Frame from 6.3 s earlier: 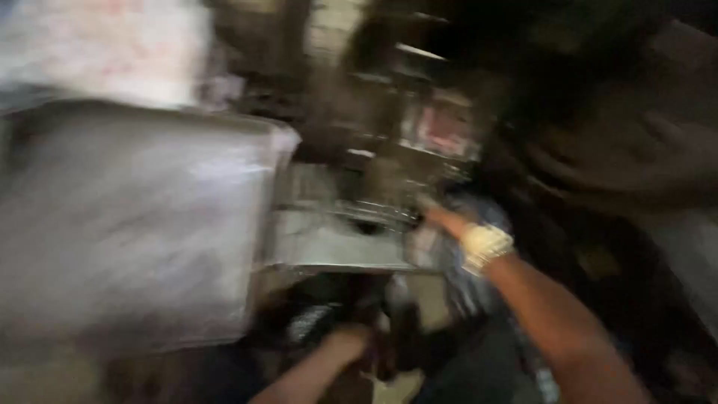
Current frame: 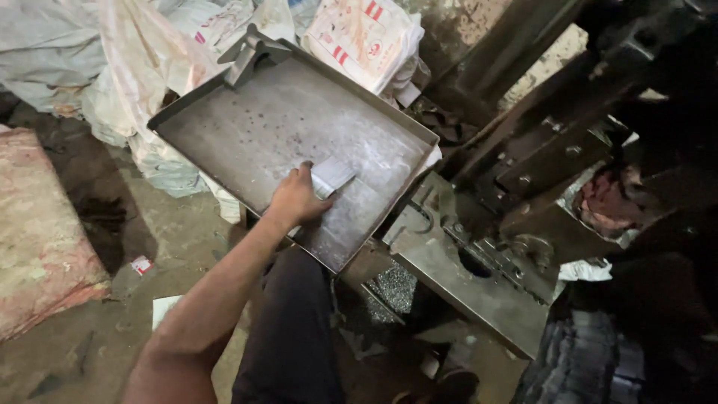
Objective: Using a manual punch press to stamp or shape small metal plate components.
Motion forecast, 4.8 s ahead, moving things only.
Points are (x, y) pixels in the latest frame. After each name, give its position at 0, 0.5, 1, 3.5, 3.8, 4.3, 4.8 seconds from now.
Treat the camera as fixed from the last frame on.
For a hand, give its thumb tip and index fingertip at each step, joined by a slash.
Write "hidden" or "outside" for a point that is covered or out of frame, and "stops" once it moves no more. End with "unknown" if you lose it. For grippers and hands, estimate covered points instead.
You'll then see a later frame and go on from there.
stack of notched metal plates: (332, 177) (328, 171) (402, 185) (461, 236) (458, 224) (470, 228) (470, 231)
left hand: (333, 200)/(307, 162) (335, 192)/(311, 158) (402, 207)/(374, 174) (456, 255)/(461, 237) (460, 251)/(456, 234) (472, 264)/(450, 241) (465, 279)/(460, 250)

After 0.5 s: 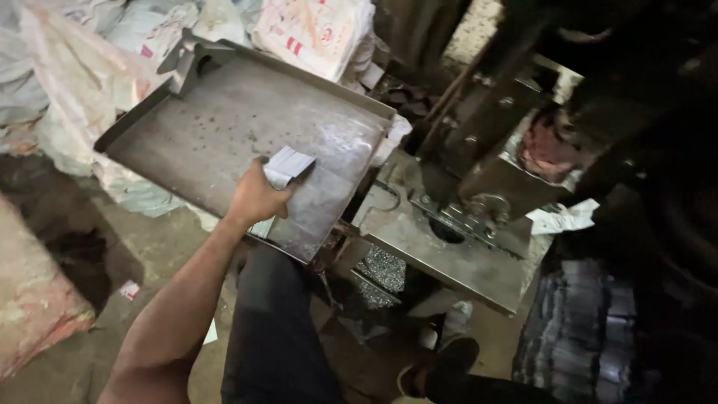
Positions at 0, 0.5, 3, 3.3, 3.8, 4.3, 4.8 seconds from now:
stack of notched metal plates: (288, 166) (365, 170) (432, 212) (427, 201) (440, 203) stops
left hand: (299, 187)/(270, 155) (368, 192)/(336, 163) (430, 232)/(433, 213) (432, 227)/(426, 211) (445, 238)/(423, 219) (439, 254)/(433, 227) (434, 242)/(448, 219)

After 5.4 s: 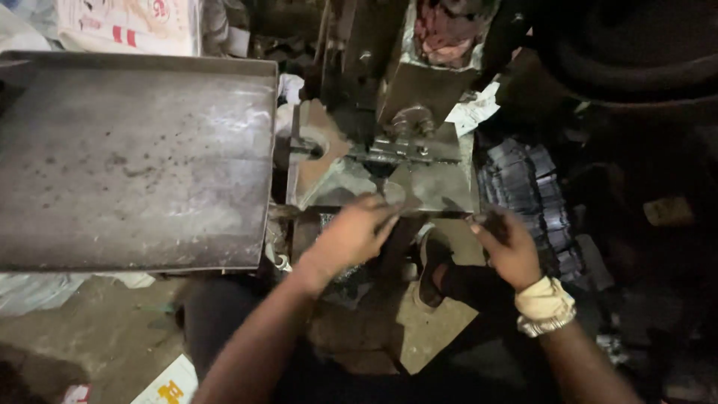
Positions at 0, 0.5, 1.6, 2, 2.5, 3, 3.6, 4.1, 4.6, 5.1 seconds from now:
gray notched metal plate: (396, 191) (406, 177) (409, 177) (421, 206) (405, 193) (410, 194) (463, 171) (471, 165) stops
rusty notched metal plate: (328, 153) (328, 153) (328, 153) (328, 153) (334, 148) (398, 201) (402, 196) (404, 190) (411, 214) (404, 200)
left hand: (392, 220)/(399, 200) (388, 230)/(404, 201) (409, 229)/(408, 209) (360, 201)/(357, 169) (331, 180)/(334, 152) (389, 234)/(400, 211) (401, 226)/(403, 204) (403, 227)/(405, 205) (363, 192)/(359, 164) (328, 177)/(333, 152)
right hand: (478, 229)/(488, 212) (457, 185)/(461, 169) (415, 216)/(405, 190) (417, 208)/(413, 206) (404, 179)/(395, 187) (416, 189)/(412, 199) (466, 163)/(470, 164) (435, 198)/(429, 173) (410, 215)/(404, 210) (409, 179)/(400, 192)

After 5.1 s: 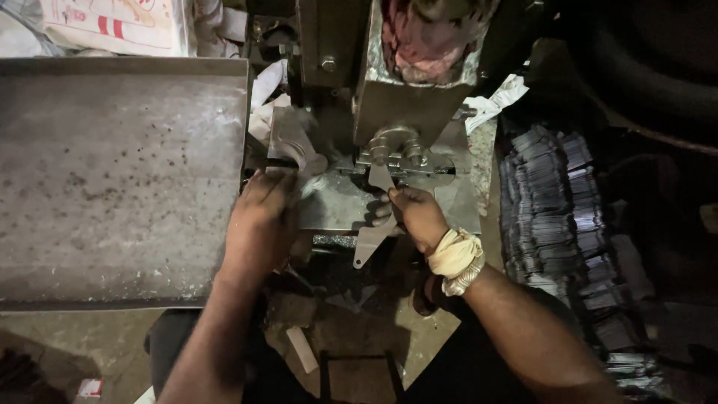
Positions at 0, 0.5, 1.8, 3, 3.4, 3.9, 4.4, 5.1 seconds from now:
rusty notched metal plate: (390, 209) (391, 212) (459, 174) (459, 174) hidden hidden hidden hidden
gray notched metal plate: (310, 163) (380, 216) (383, 194) (391, 208) (452, 213) (452, 169) stops
gray notched metal plate: hidden hidden hidden (367, 214) (383, 194) (384, 192) (382, 186) (386, 207)
left hand: (290, 202)/(292, 175) (360, 259)/(371, 229) (380, 248)/(383, 226) (341, 248)/(351, 226) (377, 241)/(378, 217) (375, 240)/(380, 216) (377, 240)/(380, 217) (293, 200)/(292, 173)
right hand: (392, 188)/(383, 203) (398, 197)/(396, 206) (394, 237)/(381, 206) (391, 190)/(387, 200) (458, 216)/(447, 205) (448, 163)/(459, 159) (391, 229)/(381, 198) (389, 186)/(384, 199)

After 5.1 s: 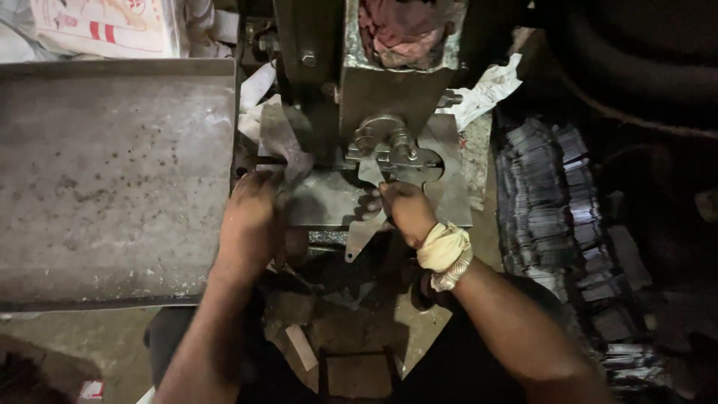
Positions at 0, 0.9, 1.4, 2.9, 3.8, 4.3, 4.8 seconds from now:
gray notched metal plate: (379, 204) (444, 206) (446, 160) (447, 160) (447, 160) hidden hidden
gray notched metal plate: (296, 162) (377, 190) (377, 190) (376, 229) (377, 199) (416, 218) (456, 163)
gray notched metal plate: hidden hidden hidden hidden (284, 156) (376, 190) (393, 184)
left hand: (282, 199)/(280, 172) (363, 240)/(367, 213) (363, 246)/(371, 218) (270, 204)/(272, 168) (277, 200)/(280, 169) (356, 250)/(362, 227) (377, 238)/(381, 211)
right hand: (382, 183)/(377, 197) (447, 198)/(444, 194) (450, 156)/(456, 146) (373, 230)/(369, 238) (377, 178)/(368, 191) (418, 199)/(414, 198) (458, 150)/(464, 147)

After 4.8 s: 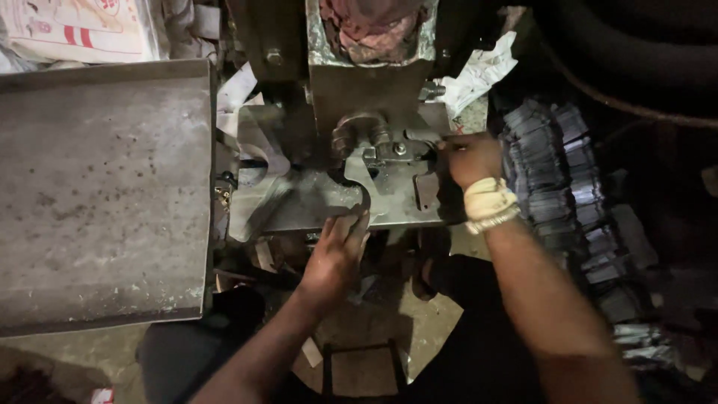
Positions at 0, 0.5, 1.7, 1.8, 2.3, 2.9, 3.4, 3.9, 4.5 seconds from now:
gray notched metal plate: (369, 189) (350, 194) (363, 204) (363, 205) (440, 190) (428, 155) stops
gray notched metal plate: hidden hidden (279, 171) (327, 207) (362, 190) (362, 194) (355, 233) (367, 195) (363, 198)
gray notched metal plate: hidden hidden hidden hidden hidden hidden hidden (274, 161) (341, 205)
left hand: (362, 243)/(364, 215) (355, 239)/(355, 214) (277, 226)/(276, 197) (298, 247)/(301, 215) (361, 238)/(359, 210) (356, 241)/(358, 213) (349, 252)/(349, 228) (260, 204)/(255, 170) (327, 249)/(334, 227)
right hand: (443, 144)/(449, 139) (391, 208)/(377, 183) (367, 182)/(359, 200) (368, 185)/(360, 198) (448, 173)/(447, 172) (432, 167)/(437, 155) (377, 241)/(358, 217) (371, 176)/(366, 189) (373, 180)/(368, 189)

